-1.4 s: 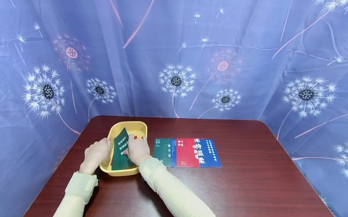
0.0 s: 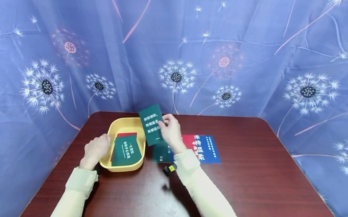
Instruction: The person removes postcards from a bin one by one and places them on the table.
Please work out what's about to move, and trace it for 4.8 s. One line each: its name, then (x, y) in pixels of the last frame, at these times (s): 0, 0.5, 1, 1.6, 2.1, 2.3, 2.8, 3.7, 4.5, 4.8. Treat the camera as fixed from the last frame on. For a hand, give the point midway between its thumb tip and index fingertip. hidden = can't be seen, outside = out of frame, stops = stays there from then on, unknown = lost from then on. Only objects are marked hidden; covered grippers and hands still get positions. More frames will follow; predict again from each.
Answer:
green postcard with three horizontal text lines: (153, 125) (187, 129) (211, 138) (211, 146) (211, 147) (211, 147) (208, 150) stops
right hand: (161, 121) (198, 128) (222, 137) (223, 149) (222, 150) (222, 150) (223, 145) (163, 135) (127, 145) (124, 147)

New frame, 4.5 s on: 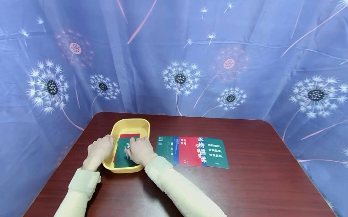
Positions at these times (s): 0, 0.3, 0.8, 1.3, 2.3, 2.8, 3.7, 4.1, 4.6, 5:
green postcard with short vertical text: (127, 152) (128, 152) (128, 151) (127, 150) (131, 138) (158, 133) (216, 145) (221, 149) (222, 152) (222, 152)
right hand: (130, 146) (127, 148) (131, 144) (134, 145) (138, 132) (167, 124) (226, 139) (231, 145) (232, 151) (231, 152)

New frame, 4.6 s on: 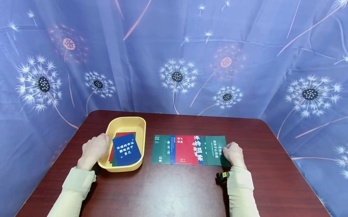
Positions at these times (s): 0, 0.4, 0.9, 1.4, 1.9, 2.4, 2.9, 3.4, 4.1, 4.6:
right hand: (228, 149) (227, 150) (228, 149) (220, 136) (180, 120) (135, 131) (129, 142) (128, 147) (130, 147) (132, 144)

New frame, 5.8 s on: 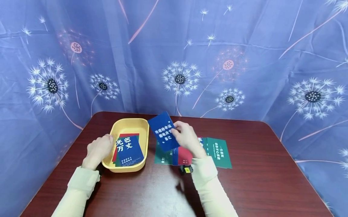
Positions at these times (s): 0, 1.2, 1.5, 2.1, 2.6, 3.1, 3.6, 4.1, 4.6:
blue postcard with three-line quote: (165, 131) (228, 147) (227, 149) (225, 151) (224, 151) (224, 152) (225, 153) (227, 151) (227, 151)
right hand: (173, 130) (236, 144) (236, 148) (233, 151) (233, 153) (234, 155) (235, 151) (196, 127) (149, 128)

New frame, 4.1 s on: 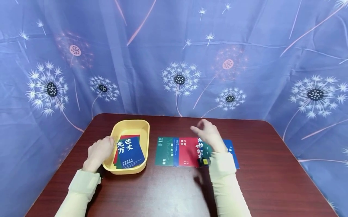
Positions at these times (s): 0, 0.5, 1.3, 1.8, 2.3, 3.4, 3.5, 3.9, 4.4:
blue postcard with four large characters: (130, 153) (130, 153) (130, 152) (129, 152) (129, 151) (131, 138) (133, 134) (163, 128) (199, 130)
right hand: (197, 128) (148, 129) (128, 146) (131, 145) (134, 145) (137, 133) (140, 128) (169, 119) (206, 121)

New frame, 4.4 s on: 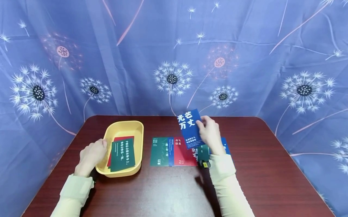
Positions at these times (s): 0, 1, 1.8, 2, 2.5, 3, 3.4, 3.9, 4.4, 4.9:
blue postcard with four large characters: (192, 129) (227, 145) (224, 151) stops
right hand: (200, 120) (235, 139) (234, 147) (234, 148) (237, 145) (213, 129) (164, 128) (128, 145) (123, 145) (124, 145)

